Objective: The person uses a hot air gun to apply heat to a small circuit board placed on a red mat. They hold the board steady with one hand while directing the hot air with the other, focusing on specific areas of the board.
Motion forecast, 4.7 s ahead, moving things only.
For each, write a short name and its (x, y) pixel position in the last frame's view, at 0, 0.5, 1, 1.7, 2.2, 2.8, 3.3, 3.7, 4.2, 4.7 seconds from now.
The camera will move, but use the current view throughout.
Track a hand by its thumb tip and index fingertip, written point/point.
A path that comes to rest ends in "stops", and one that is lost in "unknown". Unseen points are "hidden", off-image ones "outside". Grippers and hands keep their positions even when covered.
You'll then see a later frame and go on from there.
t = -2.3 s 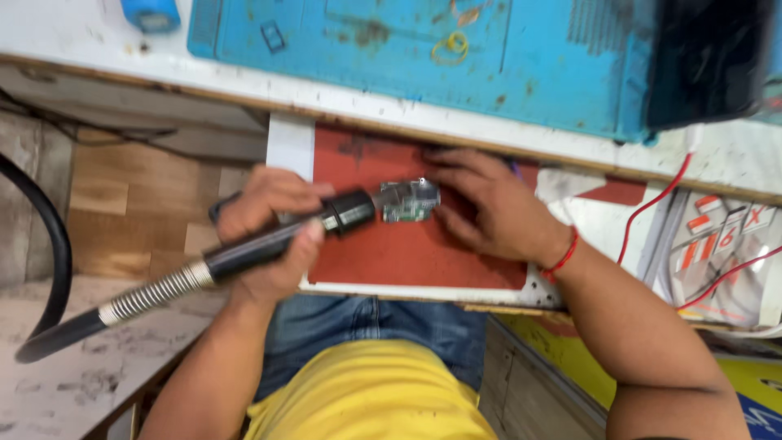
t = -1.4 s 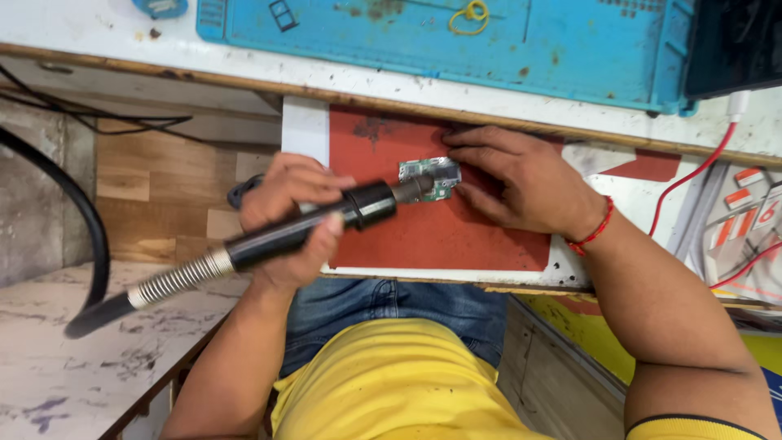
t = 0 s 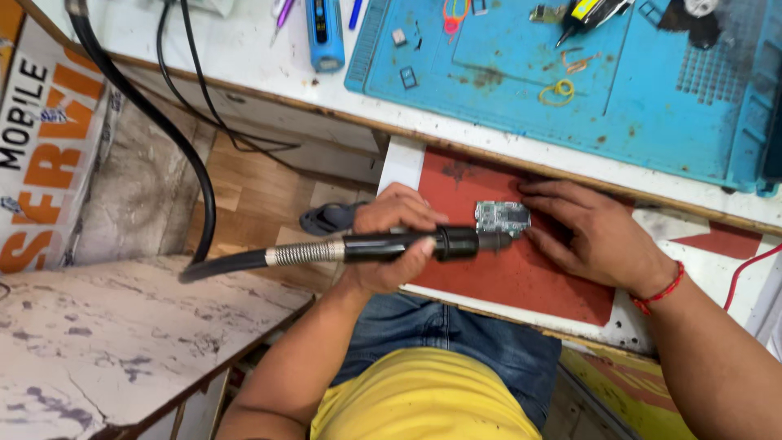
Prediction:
black hot air gun: (403, 246) (399, 241) (395, 225) (398, 225) (405, 231) (403, 229) (410, 230) (407, 234) (408, 242) (416, 244)
small green circuit board: (502, 219) (506, 215) (507, 219) (508, 219) (508, 215) (508, 215) (507, 215) (507, 214) (518, 214) (520, 215)
left hand: (429, 236)/(424, 224) (426, 239)/(423, 225) (431, 223)/(426, 213) (435, 221)/(426, 208) (433, 225)/(426, 213) (439, 224)/(429, 213) (441, 228)/(433, 215) (441, 235)/(431, 222) (438, 231)/(430, 222) (449, 241)/(438, 225)

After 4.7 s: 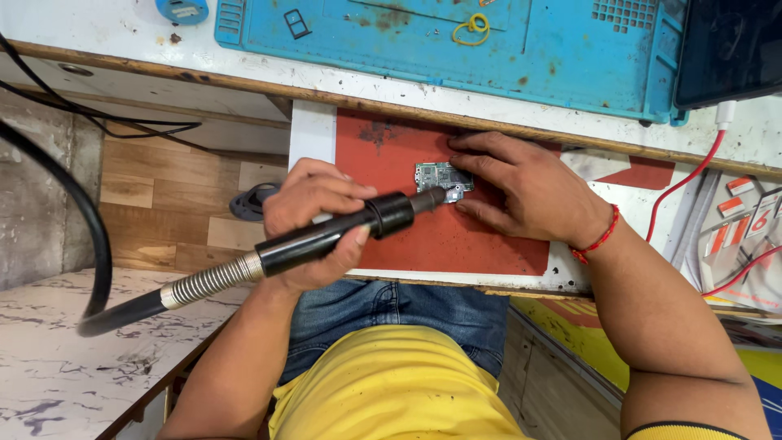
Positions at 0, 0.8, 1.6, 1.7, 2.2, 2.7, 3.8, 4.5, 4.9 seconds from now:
black hot air gun: (330, 236) (332, 236) (318, 228) (309, 218) (322, 238) (322, 241) (300, 244) (297, 240) (308, 258)
left hand: (367, 227)/(353, 209) (371, 236)/(360, 213) (349, 215)/(339, 199) (344, 210)/(337, 196) (350, 221)/(344, 209) (350, 221)/(341, 207) (330, 226)/(325, 214) (333, 233)/(325, 215) (333, 244)/(329, 226)
right hand: (469, 206)/(454, 158) (477, 198)/(457, 160) (471, 203)/(458, 159) (463, 213)/(450, 159) (470, 209)/(452, 163) (469, 208)/(452, 162) (457, 217)/(445, 159) (466, 211)/(448, 159) (466, 211)/(450, 159)

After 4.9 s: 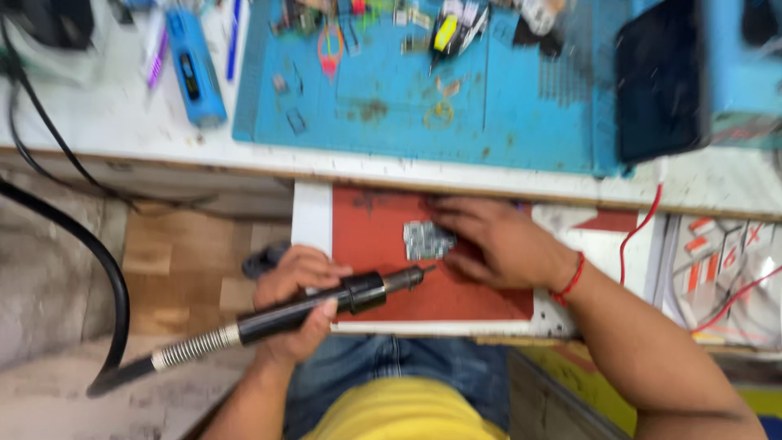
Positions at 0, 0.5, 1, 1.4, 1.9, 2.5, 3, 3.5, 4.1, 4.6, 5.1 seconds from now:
black hot air gun: (310, 309) (307, 300) (297, 290) (310, 299) (302, 298) (317, 284) (311, 296) (318, 309) (323, 305) (324, 306) (316, 295)
left hand: (332, 295)/(329, 280) (329, 285)/(327, 272) (322, 276)/(322, 269) (332, 283)/(328, 266) (329, 288)/(327, 271) (328, 280)/(326, 269) (334, 295)/(331, 277) (346, 304)/(340, 282) (358, 303)/(349, 282) (350, 293)/(342, 278) (348, 282)/(337, 267)

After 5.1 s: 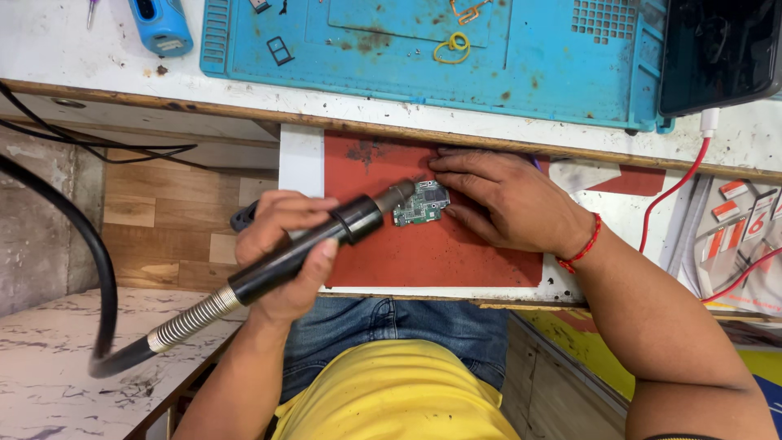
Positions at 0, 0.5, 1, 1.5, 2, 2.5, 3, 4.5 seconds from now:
black hot air gun: (303, 254) (310, 262) (316, 273) (313, 277) (310, 269) (306, 253) (312, 254) (285, 255)
left hand: (339, 240)/(326, 224) (347, 256)/(337, 238) (347, 267)/(336, 246) (345, 269)/(335, 252) (341, 258)/(334, 239) (332, 237)/(323, 226) (348, 240)/(333, 224) (316, 240)/(308, 223)

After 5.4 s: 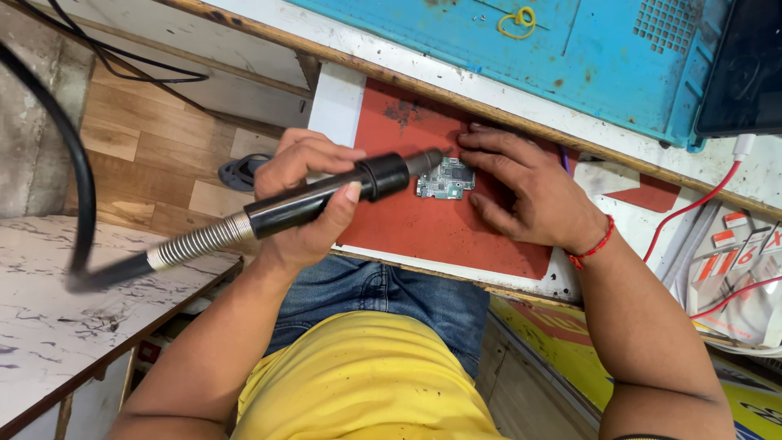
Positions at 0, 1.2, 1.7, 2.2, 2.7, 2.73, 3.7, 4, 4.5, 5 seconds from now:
black hot air gun: (324, 199) (333, 201) (322, 199) (325, 210) (331, 204) (332, 206) (334, 211) (346, 230) (342, 226) (339, 226)
left hand: (360, 189)/(346, 175) (366, 193)/(352, 177) (361, 191)/(344, 172) (359, 193)/(345, 178) (371, 190)/(354, 174) (372, 200)/(357, 181) (370, 203)/(358, 188) (380, 221)/(363, 206) (373, 220)/(361, 201) (374, 226)/(361, 205)

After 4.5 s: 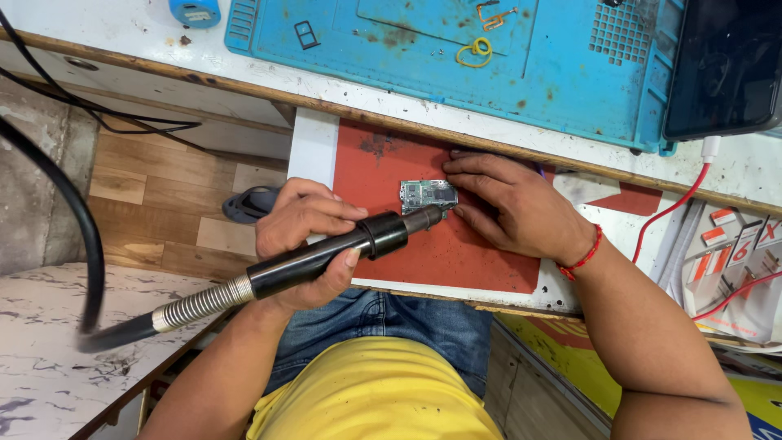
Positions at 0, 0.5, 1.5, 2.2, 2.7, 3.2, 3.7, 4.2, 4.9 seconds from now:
black hot air gun: (325, 258) (322, 258) (318, 252) (325, 269) (325, 269) (308, 248) (315, 242) stops
left hand: (353, 250)/(342, 232) (355, 256)/(343, 236) (349, 244)/(337, 225) (356, 261)/(344, 242) (358, 251)/(343, 232) (342, 228)/(330, 217) (346, 225)/(335, 214) (342, 225)/(330, 215) (349, 225)/(334, 213)

